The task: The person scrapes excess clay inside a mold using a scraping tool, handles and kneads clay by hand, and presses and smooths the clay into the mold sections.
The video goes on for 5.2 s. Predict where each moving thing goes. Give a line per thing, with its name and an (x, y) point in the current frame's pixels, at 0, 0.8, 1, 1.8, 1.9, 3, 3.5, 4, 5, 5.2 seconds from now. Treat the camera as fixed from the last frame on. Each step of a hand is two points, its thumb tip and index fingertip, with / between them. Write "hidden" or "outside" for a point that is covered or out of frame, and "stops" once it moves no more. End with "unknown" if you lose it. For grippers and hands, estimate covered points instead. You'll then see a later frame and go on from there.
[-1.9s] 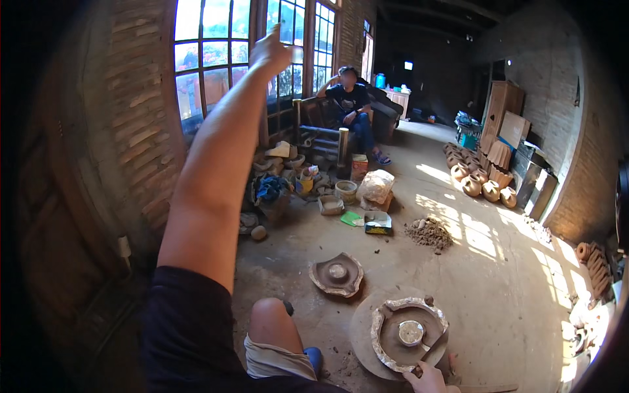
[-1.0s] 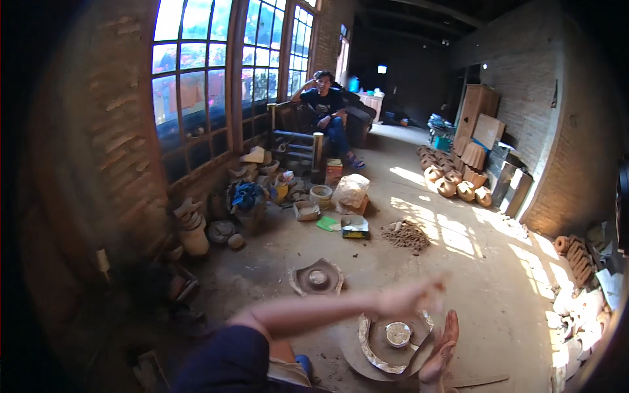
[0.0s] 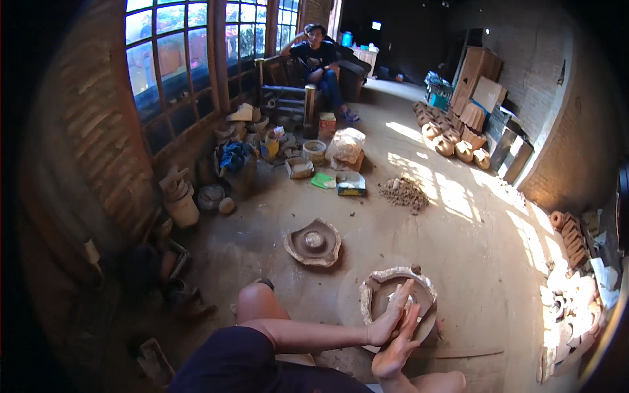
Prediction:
rolled lump of clay: hidden (380, 323) (378, 319) (367, 312) (348, 286) (359, 290) (362, 284) (359, 279) (363, 269) (362, 271)
left hand: (406, 327)/(414, 290) (380, 314)/(390, 294) (378, 303)/(383, 287) (370, 295)/(367, 304) (360, 284)/(361, 291) (361, 293)/(359, 287) (362, 287)/(361, 282) (361, 280)/(361, 277) (364, 271)/(365, 270) (363, 273)/(364, 273)
right hand: (421, 337)/(419, 301) (404, 317)/(400, 299) (403, 315)/(397, 297) (376, 315)/(379, 312) (387, 306)/(389, 306) (373, 290)/(372, 297) (370, 296)/(372, 302) (365, 301)/(369, 304) (364, 313)/(368, 313) (365, 318)/(372, 323)

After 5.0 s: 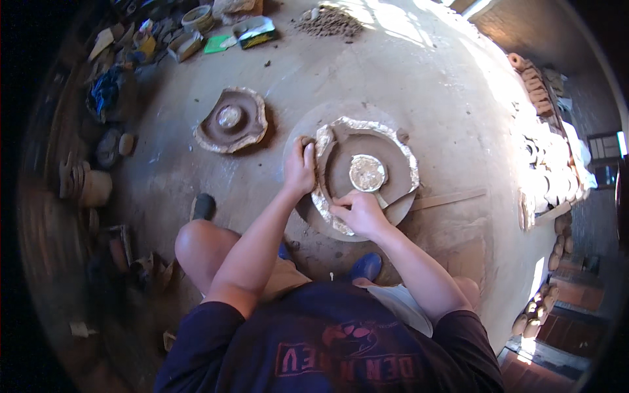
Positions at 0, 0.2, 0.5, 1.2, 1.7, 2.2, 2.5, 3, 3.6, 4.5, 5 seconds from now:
rolled lump of clay: (307, 142) (305, 146) (341, 170) (341, 201) (300, 168) (312, 174) (309, 170) (307, 156) (293, 154) (362, 223) (356, 226)
left hand: (309, 145)/(310, 142) (308, 150)/(310, 147) (333, 167)/(333, 170) (344, 188)/(350, 203) (304, 170)/(304, 167) (318, 180)/(314, 170) (316, 176)/(312, 166) (312, 162)/(309, 153) (301, 156)/(296, 150) (364, 219)/(365, 217) (362, 220)/(360, 225)
right hand: (332, 209)/(337, 204) (337, 215)/(347, 215) (352, 191)/(357, 181) (344, 210)/(349, 201) (358, 167)/(359, 164) (338, 156)/(340, 153) (334, 181)/(336, 182) (343, 207)/(340, 196) (397, 142)/(405, 138) (359, 237)/(362, 216) (355, 239)/(358, 226)

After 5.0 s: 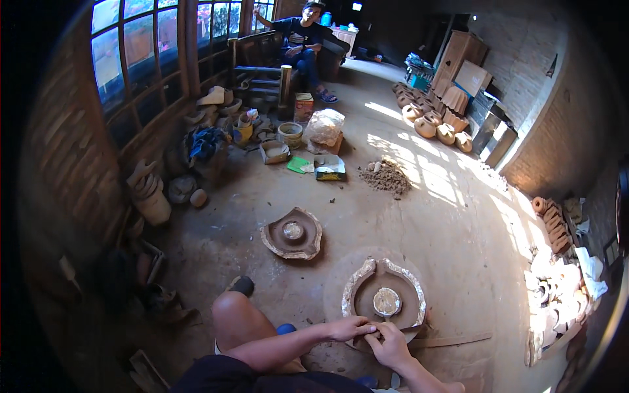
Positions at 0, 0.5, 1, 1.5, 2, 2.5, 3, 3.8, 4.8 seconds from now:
rolled lump of clay: (371, 330) (378, 323) (357, 306) (340, 292) (344, 289) (338, 289) (339, 287) (339, 288) (351, 322)
left hand: (377, 326)/(373, 333) (376, 322)/(365, 338) (360, 294)/(360, 299) (347, 291)/(342, 290) (350, 288)/(346, 288) (343, 290)/(340, 288) (344, 288)/(341, 284) (348, 291)/(340, 283) (357, 323)/(351, 317)
right hand: (369, 337)/(373, 329) (367, 337)/(374, 330) (380, 327)/(385, 321) (380, 330)/(380, 325) (376, 331)/(379, 326) (361, 290)/(364, 288) (353, 297)/(355, 300) (359, 316)/(360, 314) (360, 320)/(361, 324)

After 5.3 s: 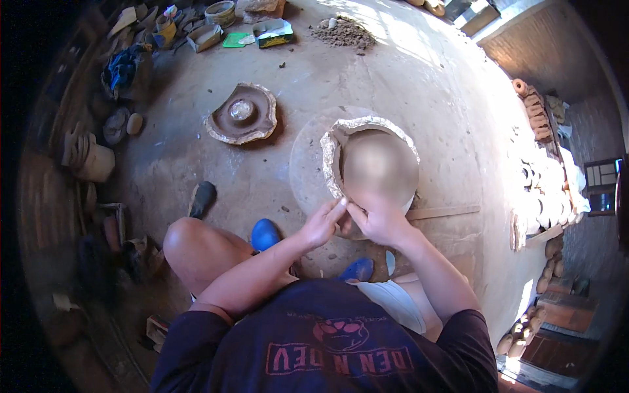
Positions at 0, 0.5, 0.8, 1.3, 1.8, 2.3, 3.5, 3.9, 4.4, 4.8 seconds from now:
large clay-lined plaster mold: (370, 167) (370, 167) (370, 167) (370, 167) (370, 167) (375, 169) (376, 166) (376, 169) (384, 167) (373, 171)
round turntable: (353, 173) (353, 173) (353, 173) (353, 173) (353, 173) (353, 173) (353, 173) (353, 173) (366, 174) (355, 175)
rolled lump of clay: (343, 215) (353, 215) (307, 180) (325, 183) (319, 173) (319, 176) (348, 212) (337, 206) (323, 183) (306, 167)
left hand: (344, 200)/(349, 220) (356, 201)/(360, 222) (323, 180)/(326, 187) (334, 187)/(325, 178) (327, 178)/(322, 169) (327, 181)/(321, 172) (359, 212)/(351, 206) (348, 205)/(340, 200) (330, 182)/(319, 175) (316, 168)/(308, 162)
right hand: (352, 207)/(352, 184) (353, 221)/(355, 215) (361, 178)/(363, 173) (346, 171)/(348, 169) (350, 204)/(352, 194) (380, 228)/(378, 201) (346, 184)/(343, 180) (330, 157)/(327, 139) (418, 226)/(419, 228) (385, 260)/(391, 256)

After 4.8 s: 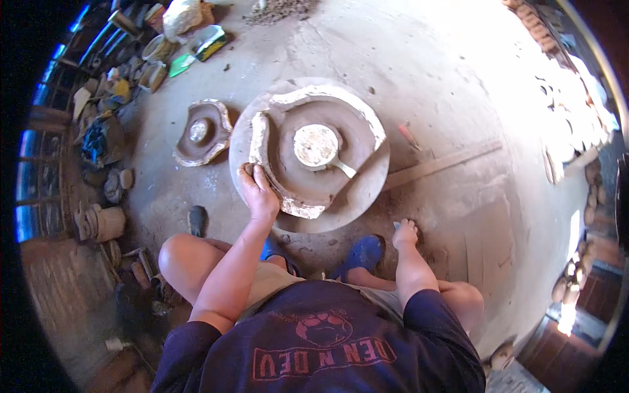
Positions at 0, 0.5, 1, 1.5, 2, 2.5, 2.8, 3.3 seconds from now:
large clay-lined plaster mold: (314, 148) (313, 147) (305, 149) (303, 149) (304, 152) (304, 154) (306, 154) (292, 155)
rolled lump of clay: (249, 170) (245, 156) (264, 179) (265, 171) (261, 164) (255, 158) (252, 158) (281, 197)
blue scraper: (398, 226) (431, 162) (295, 92) (297, 99) (284, 119) (266, 157) (265, 181) (282, 199)
left hand: (257, 167)/(252, 163) (250, 154)/(247, 152) (271, 178)/(264, 174) (269, 173)/(267, 169) (263, 168)/(264, 162) (256, 161)/(259, 156) (254, 160)/(259, 157) (283, 198)/(281, 191)
right hand: (397, 230)/(404, 223) (430, 154)/(431, 160) (307, 88)/(308, 80) (308, 96)/(308, 87) (297, 115)/(298, 108) (281, 151)/(277, 144) (285, 174)/(278, 169) (304, 199)/(296, 182)

